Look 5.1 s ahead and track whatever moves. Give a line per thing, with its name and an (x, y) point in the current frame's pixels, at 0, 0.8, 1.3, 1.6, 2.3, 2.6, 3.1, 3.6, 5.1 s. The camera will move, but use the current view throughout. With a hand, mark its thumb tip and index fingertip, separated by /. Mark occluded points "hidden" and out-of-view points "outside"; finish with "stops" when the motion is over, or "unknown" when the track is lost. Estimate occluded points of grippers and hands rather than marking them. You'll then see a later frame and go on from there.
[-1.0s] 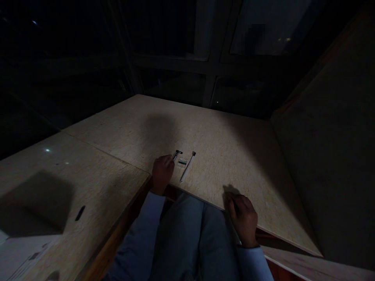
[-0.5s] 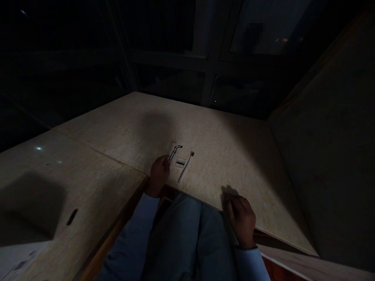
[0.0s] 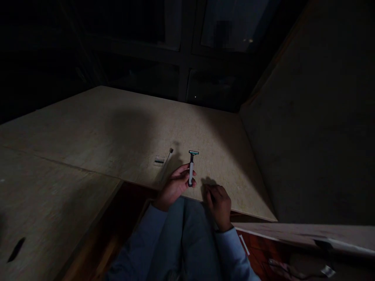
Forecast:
silver and black razor handle: (191, 172) (196, 174) (196, 177) (195, 178) (195, 181) (194, 181) (194, 182) (192, 182) (195, 177)
black and green razor cartridge: (193, 152) (201, 160) (203, 166) (202, 165) (205, 171) (205, 171) (205, 173) (206, 171) (223, 178)
left hand: (190, 175)/(193, 166) (196, 180)/(199, 171) (195, 169)/(204, 173) (196, 169)/(202, 174) (197, 172)/(200, 180) (197, 172)/(199, 181) (198, 173)/(199, 183) (196, 173)/(196, 183) (198, 170)/(202, 174)
right hand: (207, 190)/(204, 186) (208, 189)/(204, 186) (208, 189)/(204, 186) (208, 189)/(204, 187) (206, 177)/(206, 168) (204, 178)/(204, 169) (205, 178)/(204, 171) (204, 177)/(206, 170) (220, 184)/(221, 179)

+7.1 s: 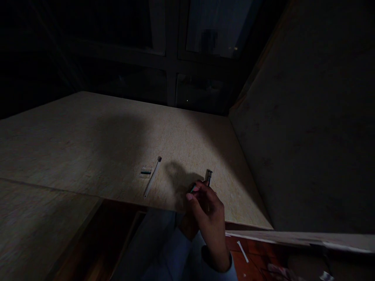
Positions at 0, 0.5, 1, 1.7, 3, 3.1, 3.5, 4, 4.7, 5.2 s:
silver and black razor handle: (207, 180) (223, 185) stops
black and green razor cartridge: (192, 187) (195, 186) (198, 185) (181, 180) (191, 184) (192, 184) (190, 185) (180, 183) (167, 181) (166, 182)
white toothbrush with dark bristles: (152, 176) (152, 176) (152, 176) (149, 176) (178, 189) (184, 179) (184, 179) (184, 179) (182, 183) (189, 190)

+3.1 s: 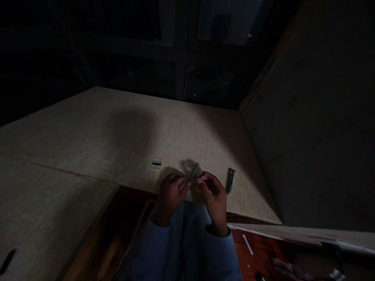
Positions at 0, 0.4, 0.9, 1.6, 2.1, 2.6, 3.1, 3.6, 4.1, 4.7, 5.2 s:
black and green razor cartridge: (201, 175) (199, 176) (190, 174) (177, 171) (175, 172) (185, 179) (195, 182) (196, 186) (197, 187) (191, 179) (186, 172)
white toothbrush with dark bristles: (188, 178) (188, 178) (188, 178) (191, 174) (198, 181) (202, 182) (206, 183) (204, 188) (208, 188) (213, 188) (204, 183)
left hand: (188, 182)/(186, 178) (194, 182)/(198, 171) (192, 184)/(198, 179) (179, 172)/(179, 166) (172, 168)/(175, 167) (187, 173)/(184, 171) (197, 179)/(195, 178) (200, 181)/(196, 179) (195, 180)/(201, 186) (191, 191)/(199, 187) (181, 171)/(189, 175)
right hand: (199, 180)/(201, 175) (197, 182)/(199, 176) (191, 186)/(191, 183) (186, 183)/(186, 176) (198, 183)/(197, 173) unknown

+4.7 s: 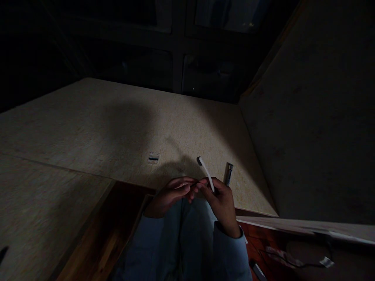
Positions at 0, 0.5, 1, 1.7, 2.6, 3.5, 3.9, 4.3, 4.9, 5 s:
black and green razor cartridge: (188, 174) (184, 167) (187, 167) (185, 167) (185, 167) (185, 166) (186, 170) (193, 175) (198, 173) (201, 174)
white toothbrush with dark bristles: (211, 183) (202, 178) (198, 181) (204, 179) (203, 178) (203, 177) (213, 174) (210, 175) (214, 175) (216, 175)
left hand: (188, 187)/(196, 182) (179, 166)/(187, 170) (185, 168)/(192, 167) (182, 167)/(186, 172) (182, 167)/(185, 173) (181, 169)/(187, 170) (191, 175)/(185, 163) (196, 182)/(191, 170) (199, 183)/(193, 166) (197, 181)/(191, 165)
right hand: (199, 184)/(198, 185) (203, 180)/(195, 187) (199, 183)/(194, 190) (204, 182)/(201, 191) (203, 181)/(199, 189) (203, 180)/(199, 190) (209, 178)/(202, 179) (199, 177)/(197, 181) (203, 178)/(201, 180) (205, 177)/(202, 179)

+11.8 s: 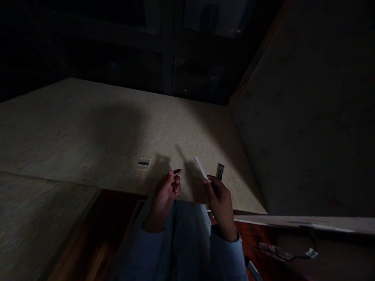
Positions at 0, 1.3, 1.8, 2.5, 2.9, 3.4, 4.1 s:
black and green razor cartridge: (177, 172) (179, 171) (182, 171) (197, 180) (196, 182) (202, 183) hidden
white toothbrush with dark bristles: (206, 176) (243, 184) (246, 188) stops
left hand: (172, 171)/(181, 172) (179, 172)/(180, 173) (183, 174)/(183, 171) (202, 187)/(196, 175) (196, 186)/(197, 177) (199, 190)/(204, 180) (202, 187)/(204, 202)
right hand: (205, 180)/(202, 179) (245, 189)/(244, 188) (235, 186)/(233, 185) (205, 186)/(200, 181) (202, 188)/(199, 185) (203, 186)/(200, 186) (207, 191)/(202, 192)

